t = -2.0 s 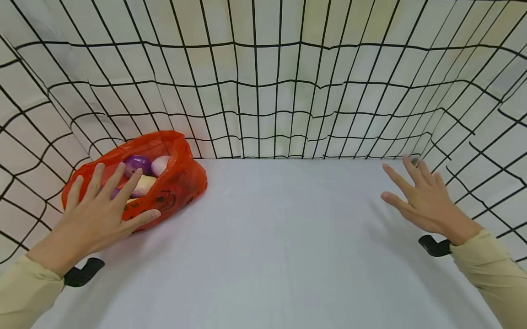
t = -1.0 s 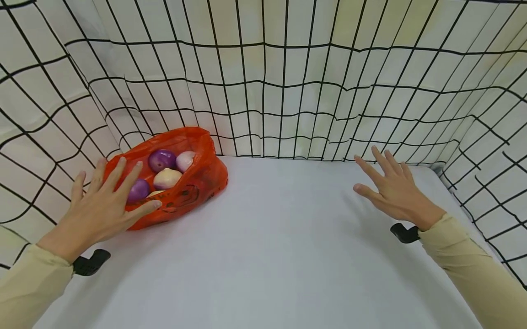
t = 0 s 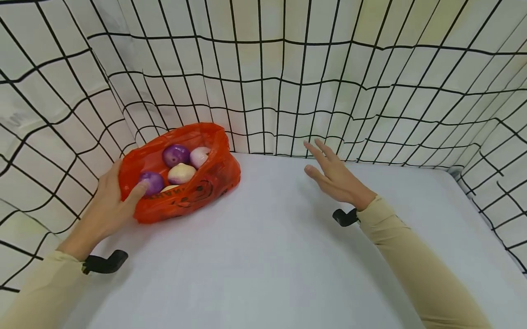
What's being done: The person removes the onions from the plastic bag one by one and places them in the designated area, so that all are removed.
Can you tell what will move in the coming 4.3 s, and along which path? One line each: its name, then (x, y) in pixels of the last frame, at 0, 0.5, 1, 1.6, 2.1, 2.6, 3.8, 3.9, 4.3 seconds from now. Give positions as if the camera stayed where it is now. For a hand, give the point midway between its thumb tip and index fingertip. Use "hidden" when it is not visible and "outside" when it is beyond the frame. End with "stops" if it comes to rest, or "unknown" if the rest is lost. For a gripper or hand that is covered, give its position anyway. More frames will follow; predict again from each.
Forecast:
red plastic bag: (181, 174) (181, 174) (181, 174) (181, 174) (183, 176) (186, 179) (194, 186) (195, 187) (204, 189)
dark magenta onion: hidden hidden hidden hidden hidden (198, 189) (203, 201) (205, 203) (214, 207)
left hand: (124, 171) (111, 168) (109, 170) (112, 171) (119, 175) (121, 176) (136, 180) (139, 180) (149, 182)
right hand: (294, 154) (266, 146) (242, 148) (226, 153) (226, 158) (228, 159) (227, 161) (229, 163) (239, 168)

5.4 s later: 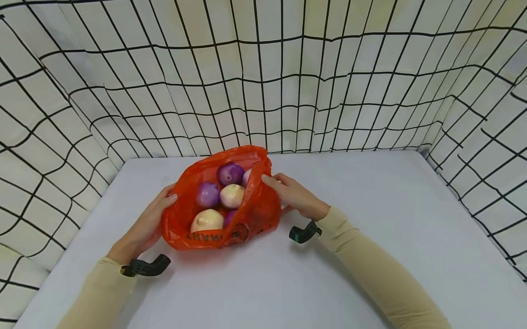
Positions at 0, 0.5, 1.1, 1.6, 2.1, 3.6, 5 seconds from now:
red plastic bag: (222, 198) (248, 201) (283, 202) (289, 202) (288, 210) stops
dark magenta onion: (230, 218) (256, 223) (292, 224) (297, 225) (297, 229) stops
left hand: (174, 188) (198, 188) (225, 189) (228, 189) (222, 188) (227, 180) (229, 184)
right hand: (255, 181) (278, 184) (309, 186) (317, 189) (322, 185) (268, 183) (286, 221)

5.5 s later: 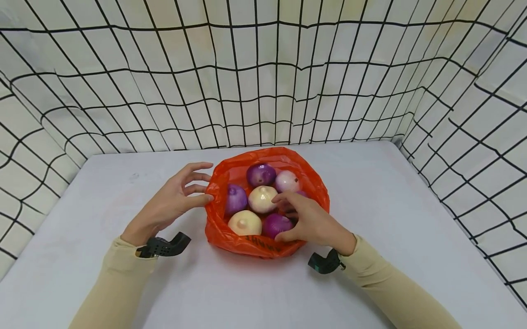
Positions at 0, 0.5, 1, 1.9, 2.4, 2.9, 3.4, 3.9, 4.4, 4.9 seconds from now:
dark magenta onion: (278, 227) (278, 227) (276, 230) (274, 226) (273, 222) (277, 216) (291, 205) (305, 190) (320, 175) (334, 163)
right hand: (263, 219) (262, 229) (265, 228) (264, 220) (264, 215) (269, 209) (283, 196) (297, 183) (312, 169) (327, 157)

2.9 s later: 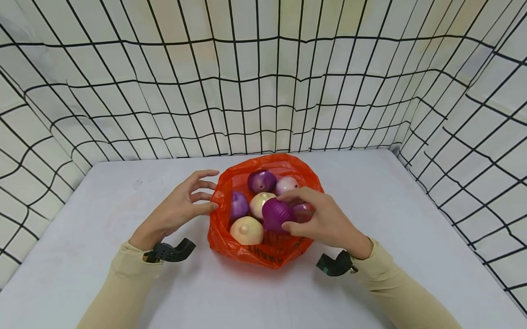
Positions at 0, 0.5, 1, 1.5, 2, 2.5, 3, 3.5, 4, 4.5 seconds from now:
dark magenta onion: (278, 216) (290, 204) (302, 191) (317, 177) (331, 166) (339, 163) (340, 167) (339, 173) (339, 177) (337, 182)
right hand: (270, 213) (284, 201) (298, 187) (312, 174) (326, 163) (333, 159) (333, 163) (332, 168) (331, 173) (328, 180)

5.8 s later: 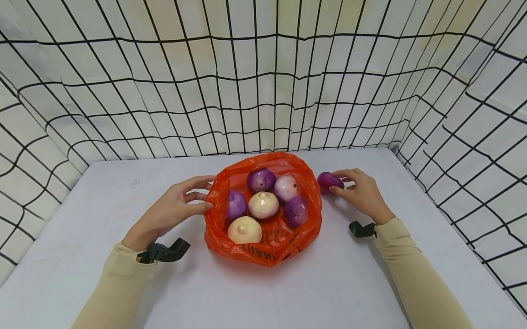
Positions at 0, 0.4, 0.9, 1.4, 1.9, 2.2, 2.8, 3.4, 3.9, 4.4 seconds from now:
right hand: (321, 182) (323, 180) (315, 174) (282, 175) (261, 199) (274, 204) (285, 211) (287, 215) (286, 217) (287, 208)

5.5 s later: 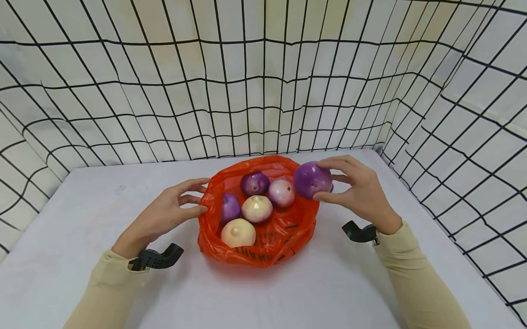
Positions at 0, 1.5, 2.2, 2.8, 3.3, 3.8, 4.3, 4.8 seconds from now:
purple and white onion: (313, 181) (352, 169) (357, 172) (352, 178) (351, 181) (349, 186) stops
right hand: (306, 182) (342, 167) (348, 170) (342, 175) (341, 178) (339, 180) (340, 179) (343, 166)

